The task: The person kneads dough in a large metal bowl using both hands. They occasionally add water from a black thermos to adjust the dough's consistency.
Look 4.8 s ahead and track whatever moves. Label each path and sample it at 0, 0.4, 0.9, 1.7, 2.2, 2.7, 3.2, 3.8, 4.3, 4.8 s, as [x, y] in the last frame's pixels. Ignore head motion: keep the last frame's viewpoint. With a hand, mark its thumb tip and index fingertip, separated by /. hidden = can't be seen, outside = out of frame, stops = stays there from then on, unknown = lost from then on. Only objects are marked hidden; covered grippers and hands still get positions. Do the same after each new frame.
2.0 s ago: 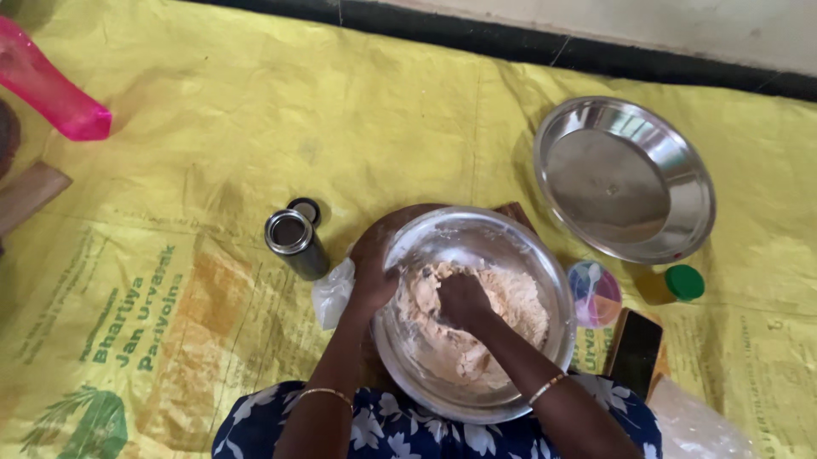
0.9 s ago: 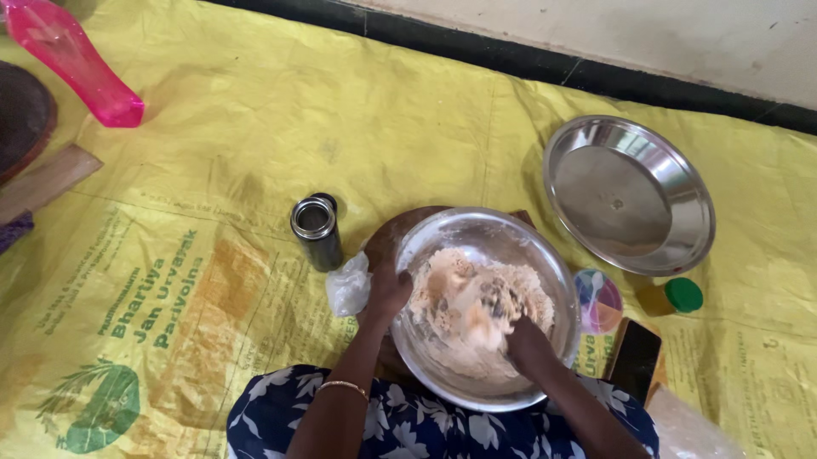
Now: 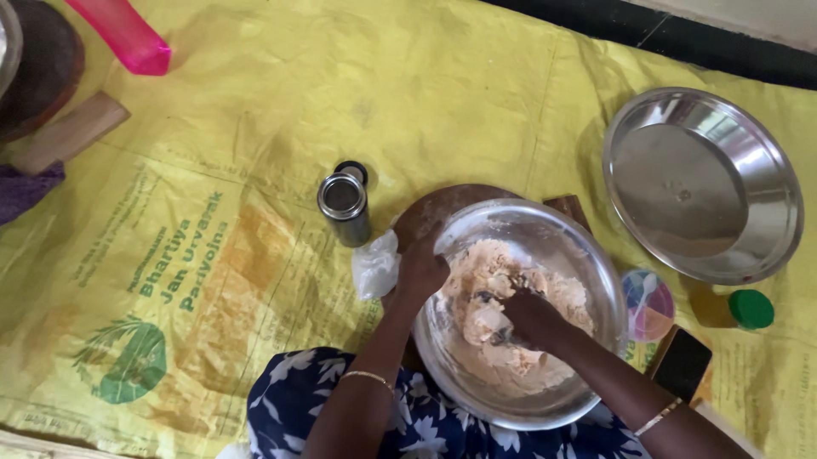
left hand: [439, 257]/[440, 218] [440, 262]/[439, 223] [434, 259]/[435, 223] [436, 257]/[438, 219] [436, 259]/[438, 218] [438, 260]/[437, 223] [436, 256]/[436, 220] [436, 258]/[436, 223] [432, 262]/[432, 223] [403, 215]/[336, 193]
right hand: [519, 332]/[515, 320] [478, 309]/[487, 297] [512, 302]/[525, 286] [558, 368]/[550, 353] [478, 317]/[484, 302] [522, 316]/[527, 301] [546, 350]/[540, 333] [516, 367]/[502, 354] [479, 287]/[481, 285] [483, 290]/[489, 290]

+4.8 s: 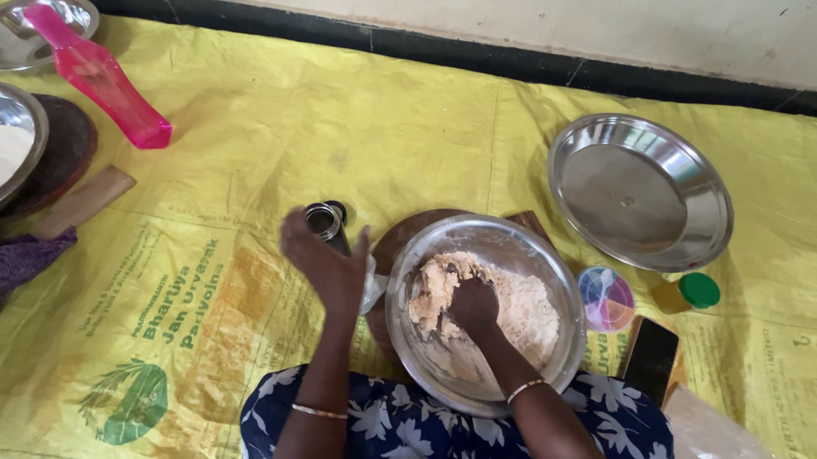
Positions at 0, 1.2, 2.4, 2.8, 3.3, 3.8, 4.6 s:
black thermos: [328, 232] [380, 219] [374, 215] [372, 214] [370, 214] [368, 215] [310, 233]
left hand: [363, 232]/[299, 217] [407, 249]/[417, 211] [398, 235]/[419, 210] [396, 234]/[419, 211] [398, 233]/[418, 211] [403, 233]/[413, 209] [338, 232]/[281, 227]

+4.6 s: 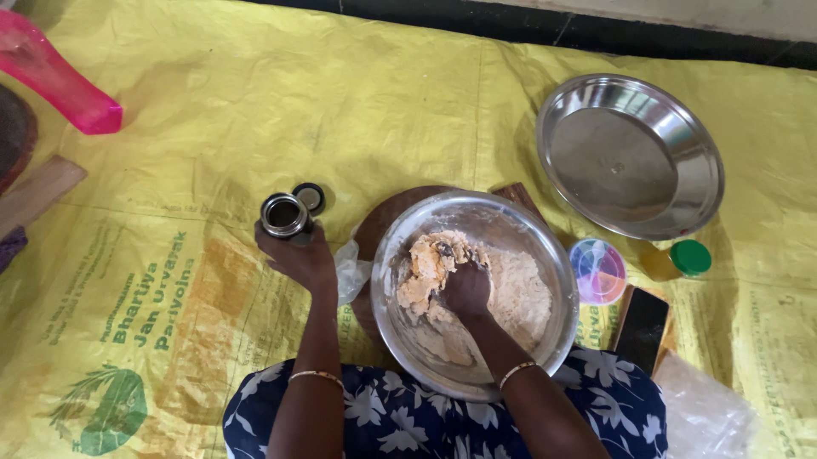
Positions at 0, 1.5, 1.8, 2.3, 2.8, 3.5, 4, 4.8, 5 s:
pale dough: [462, 288] [474, 290] [473, 289] [475, 287] [476, 279] [483, 298] stops
large steel mixing bowl: [474, 296] [483, 288] [485, 290] [481, 294] [483, 290] [492, 292] [495, 302] [496, 293] [495, 294]
left hand: [320, 221]/[257, 220] [394, 259]/[385, 227] [394, 260]/[386, 227] [395, 262]/[388, 229] [397, 266]/[387, 233] [402, 262]/[391, 230] [405, 260]/[398, 228] stops
right hand: [450, 286]/[454, 283] [530, 339]/[524, 327] [487, 312]/[487, 306] [446, 301]/[450, 290] [481, 278]/[482, 262] [503, 342]/[508, 321] [467, 309]/[467, 303] [502, 319]/[492, 288] [499, 345]/[484, 319]

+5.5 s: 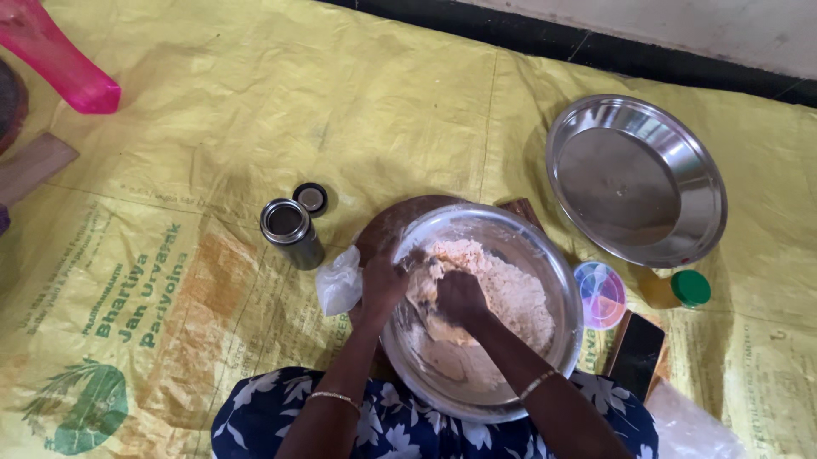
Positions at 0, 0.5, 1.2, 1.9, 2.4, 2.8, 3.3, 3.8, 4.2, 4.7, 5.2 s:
pale dough: [475, 298] [478, 304] [477, 315] [478, 326] [466, 313] [466, 302] [467, 303] [461, 286] [458, 281] [470, 295] [465, 303]
right hand: [436, 299]/[446, 295] [471, 305]/[484, 269] [447, 296]/[444, 291] [512, 305]/[516, 296] [447, 311]/[470, 299] [463, 289]/[471, 282] [487, 333]/[492, 315] [451, 291]/[464, 286] [461, 277]/[467, 276] [491, 342]/[488, 329] [465, 339]/[470, 332]

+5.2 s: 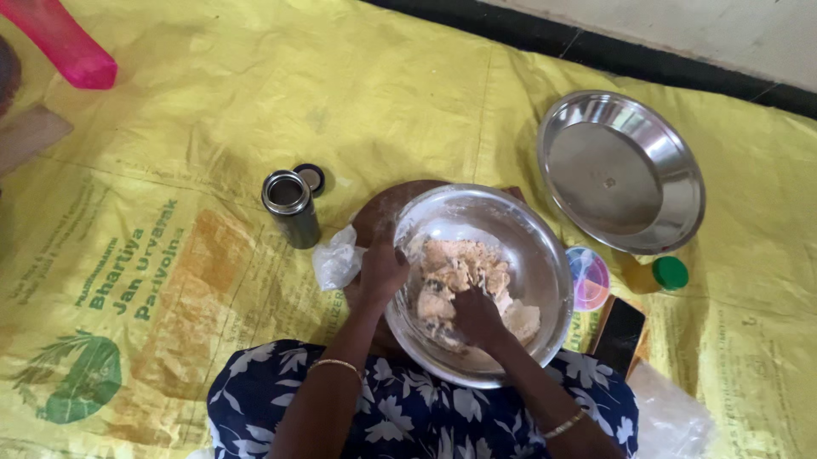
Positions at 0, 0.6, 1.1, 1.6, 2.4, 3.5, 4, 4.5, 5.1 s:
pale dough: [460, 283] [455, 287] [456, 254] [474, 262] [456, 284] [461, 301] [458, 291] [452, 276] [458, 286]
right hand: [459, 317]/[463, 311] [436, 295]/[448, 288] [457, 250]/[465, 244] [469, 290]/[481, 259] [456, 288]/[460, 282] [494, 322]/[497, 305] [449, 304]/[449, 298] [435, 261]/[449, 258] [445, 321]/[452, 310]

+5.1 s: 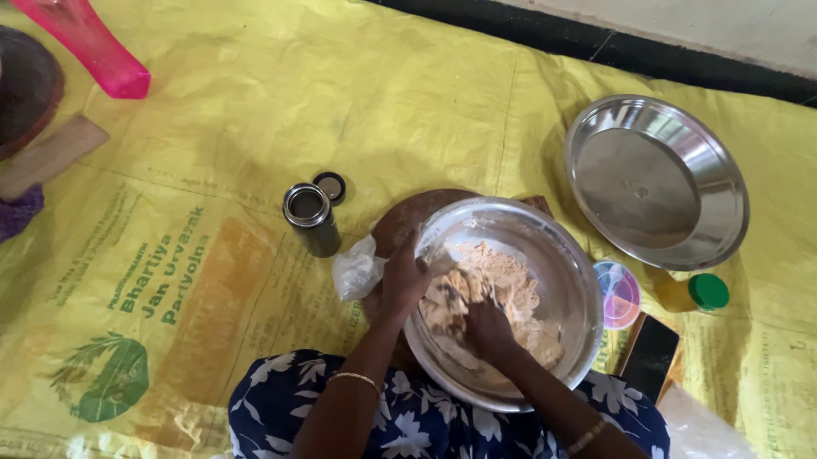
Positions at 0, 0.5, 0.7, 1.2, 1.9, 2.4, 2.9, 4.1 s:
pale dough: [475, 293] [469, 276] [470, 271] [503, 274] [479, 312] [473, 288] [476, 297] [485, 274]
right hand: [461, 329]/[469, 317] [447, 270]/[459, 261] [444, 266]/[459, 264] [494, 308]/[492, 295] [468, 312]/[477, 282] [471, 275]/[475, 266] [469, 341]/[477, 316] [492, 287]/[489, 264]

